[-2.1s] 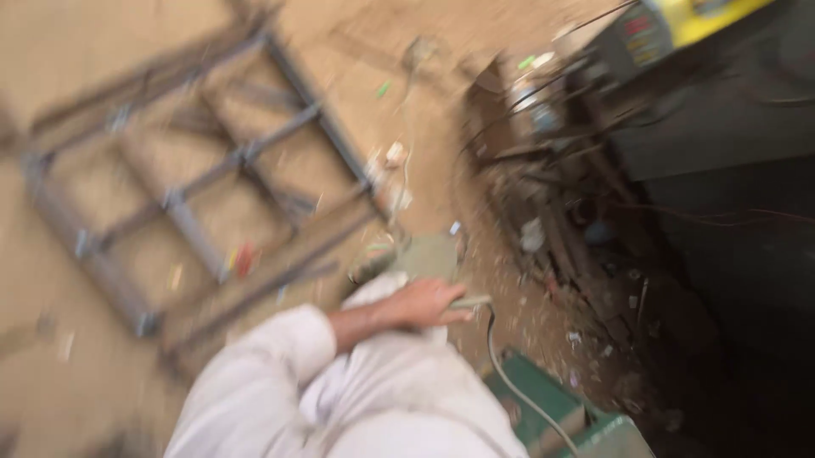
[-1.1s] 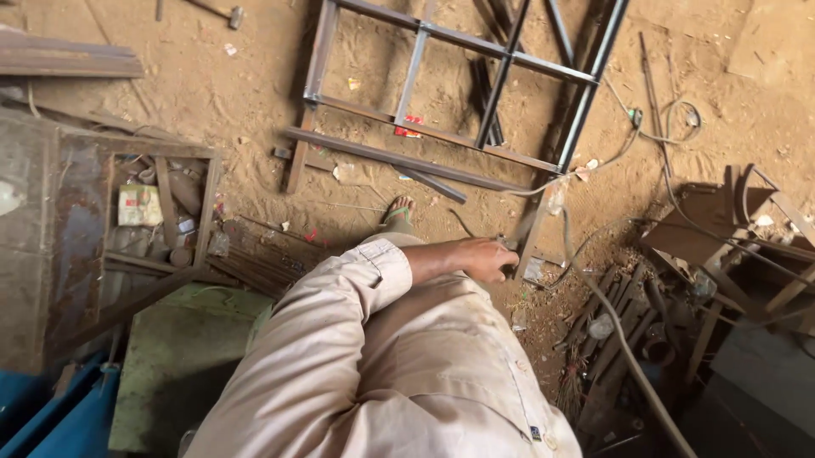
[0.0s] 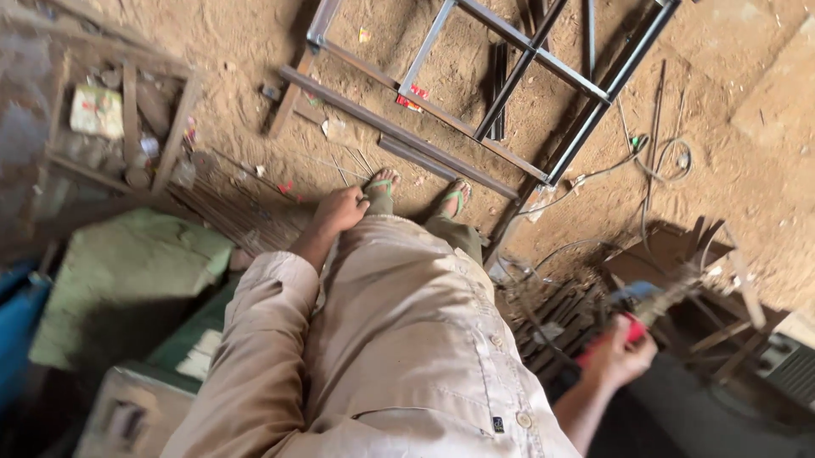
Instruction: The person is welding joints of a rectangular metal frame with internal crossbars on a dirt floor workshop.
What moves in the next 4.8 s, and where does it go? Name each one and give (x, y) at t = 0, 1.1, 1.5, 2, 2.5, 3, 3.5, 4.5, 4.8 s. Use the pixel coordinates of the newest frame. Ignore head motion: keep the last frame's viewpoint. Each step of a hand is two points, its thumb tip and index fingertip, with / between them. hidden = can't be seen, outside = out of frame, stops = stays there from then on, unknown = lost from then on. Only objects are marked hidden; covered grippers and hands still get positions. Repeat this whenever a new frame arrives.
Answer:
red and blue electrode holder: (630, 326) (448, 109) (437, 122) (431, 128) stops
welding cable: (535, 324) hidden hidden (465, 155) stops
left hand: (369, 204)/(360, 199) (448, 131)/(445, 124) (464, 131)/(468, 125) (431, 132)/(436, 122) (458, 140)/(451, 132) (429, 140)/(437, 127) (452, 147)/(452, 139) (434, 135)/(438, 127) (433, 136)/(438, 128)
right hand: (622, 317)/(631, 325) (445, 126)/(461, 112) (431, 142)/(448, 126) (426, 148)/(441, 134) stops

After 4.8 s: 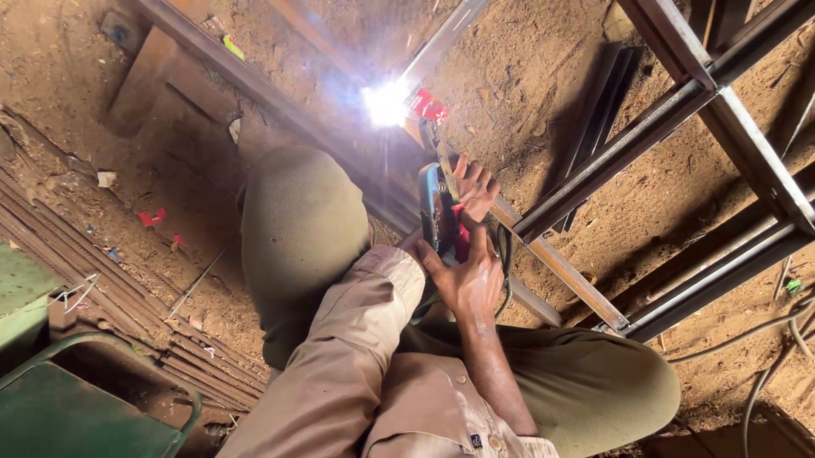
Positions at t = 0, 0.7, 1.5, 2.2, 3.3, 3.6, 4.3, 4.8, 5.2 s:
red and blue electrode holder: (444, 193) (446, 195) (447, 196) (447, 195) (676, 163) (676, 65) (605, 43) (595, 39) (600, 36)
welding cable: (508, 280) (510, 282) (510, 282) (508, 286) (530, 277) (601, 260) (596, 252) stops
left hand: (451, 182)/(466, 167) (455, 178)/(469, 162) (453, 188)/(471, 168) (456, 180)/(468, 167) (525, 230)/(539, 214) (483, 212)/(493, 194) (479, 213)/(492, 193) (475, 215)/(481, 203) (481, 218)/(492, 203)
right hand: (421, 246)/(464, 213) (422, 247)/(464, 212) (424, 248)/(467, 215) (424, 246)/(466, 211) (604, 205)/(624, 197) (686, 95)/(727, 72) (609, 62)/(642, 43) (598, 58)/(626, 44) (600, 58)/(626, 51)

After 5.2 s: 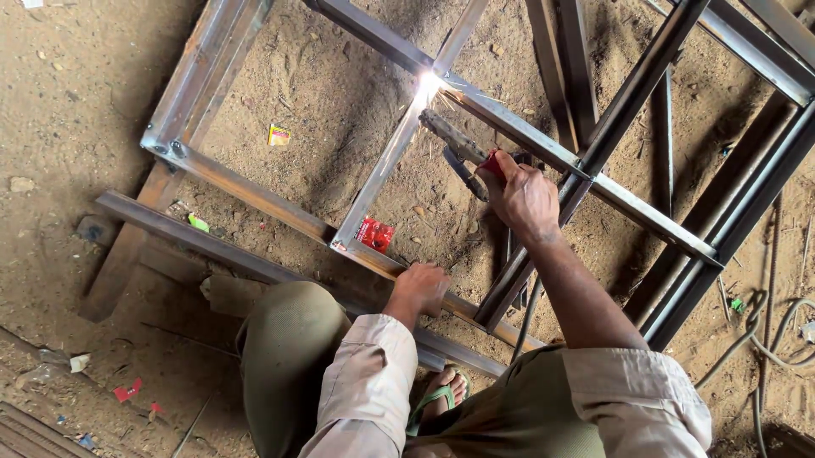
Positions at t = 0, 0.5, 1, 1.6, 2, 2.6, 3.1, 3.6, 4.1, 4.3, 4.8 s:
right hand: (478, 171)/(497, 161) (480, 171)/(497, 157) (477, 172)/(495, 156) (488, 173)/(502, 156) (485, 175)/(500, 151) (496, 179)/(501, 154) (503, 185)/(501, 151) (497, 184)/(498, 153) (483, 175)/(502, 169) (488, 173)/(504, 153) (481, 170)/(498, 154)

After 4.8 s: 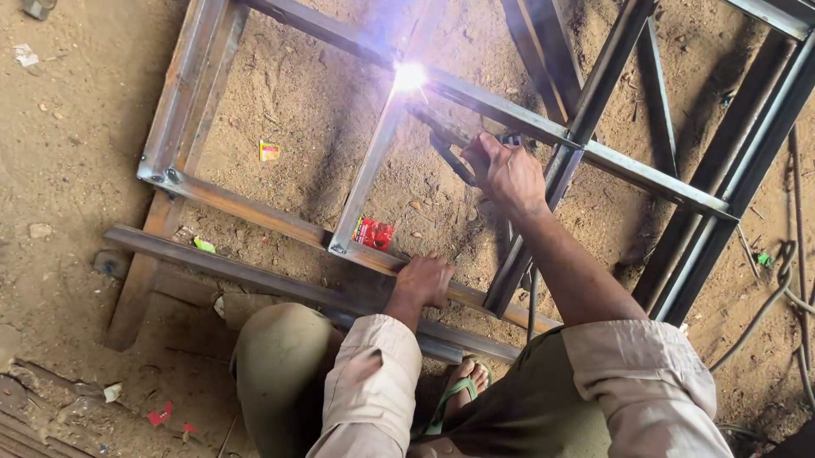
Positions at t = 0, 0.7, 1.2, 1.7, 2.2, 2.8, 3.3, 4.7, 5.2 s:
red and blue electrode holder: (463, 144) (581, 180) (666, 207) (650, 213) (672, 234) (517, 228) (523, 217) stops
welding cable: (532, 303) (543, 316) (550, 325) (531, 329) (530, 342) (459, 318) (454, 306) stops
left hand: (438, 303)/(447, 275) (445, 295)/(448, 277) (429, 298)/(440, 274) (430, 296)/(443, 264) (429, 296)/(442, 267) (434, 290)/(441, 270) (432, 290)/(434, 268) (431, 288)/(434, 269) (426, 283)/(431, 267)
right hand: (464, 154)/(481, 136) (477, 152)/(485, 138) (635, 229)/(682, 225) (625, 235)/(650, 237) (639, 267)/(697, 262) (513, 245)/(494, 254) (522, 230)/(506, 242) stops

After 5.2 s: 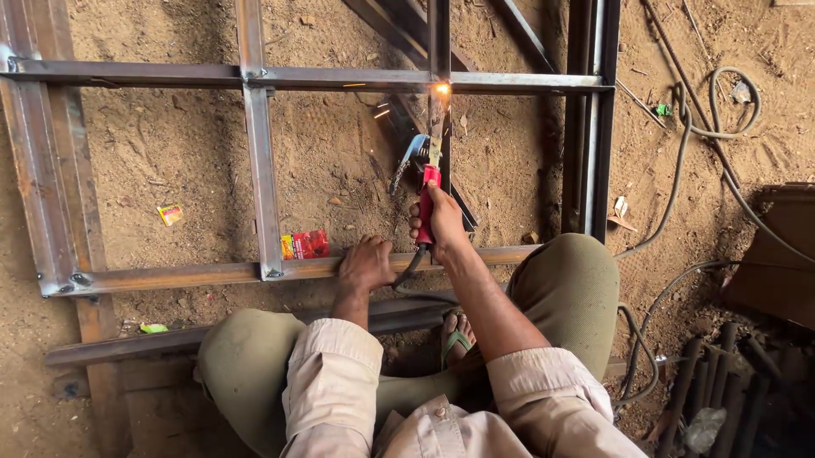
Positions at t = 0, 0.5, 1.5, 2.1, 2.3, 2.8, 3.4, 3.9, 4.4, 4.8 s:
red and blue electrode holder: (430, 169) (430, 170) (429, 168) (429, 169) (429, 168) (430, 171) (477, 153) (531, 182) (530, 187) (531, 174)
welding cable: (402, 280) (402, 282) (402, 282) (402, 282) (401, 282) (402, 283) (445, 277) (454, 271) stops
left hand: (383, 269)/(383, 252) (383, 266)/(384, 259) (384, 271)/(384, 260) (387, 271)/(386, 254) (389, 276)/(386, 253) (386, 273)/(386, 256) (390, 274)/(391, 253) (391, 276)/(393, 243) (389, 268)/(390, 239) (389, 258)/(392, 236)
right hand: (432, 181)/(425, 197) (432, 182)/(425, 196) (433, 182)/(424, 194) (431, 180)/(422, 194) (430, 181)/(419, 191) (432, 180)/(419, 188) (483, 185)/(481, 162) (528, 194)/(523, 160) (516, 193)/(523, 171) (520, 188)/(526, 161)

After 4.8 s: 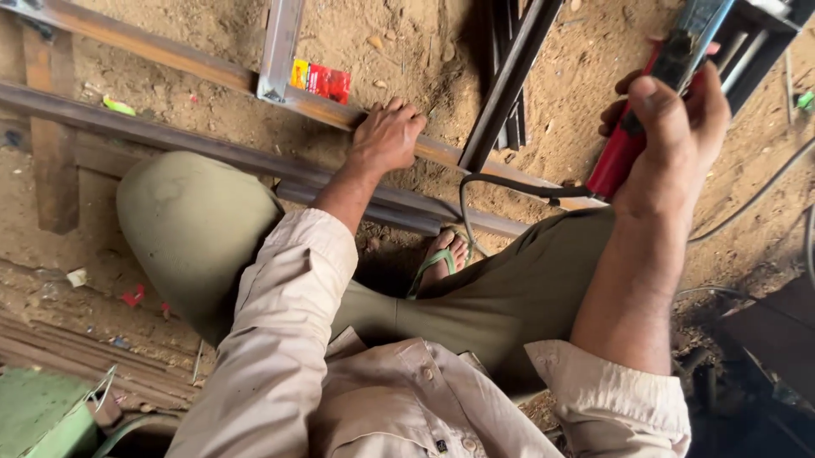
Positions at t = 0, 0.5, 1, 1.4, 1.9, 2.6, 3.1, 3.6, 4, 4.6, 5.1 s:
red and blue electrode holder: (662, 83) (647, 55) (431, 48) (456, 35) (503, 13) (544, 213) hidden hidden hidden hidden hidden
welding cable: (484, 178) (466, 192) (429, 211) (445, 196) (434, 190) (442, 355) outside hidden hidden hidden hidden
long welding rod: hidden hidden hidden (236, 263) (229, 246) (81, 338) hidden hidden hidden hidden hidden
left hand: (405, 144)/(419, 120) (416, 156)/(414, 105) (134, 323)/(138, 327) (276, 281)/(274, 283) (255, 256)/(258, 267) (144, 394)/(168, 382) unknown
right hand: (642, 93)/(659, 63) (595, 88)/(637, 67) (429, 115)/(473, 13) (479, 99)/(485, 29) (476, 72)/outside (508, 250)/(538, 165) unknown

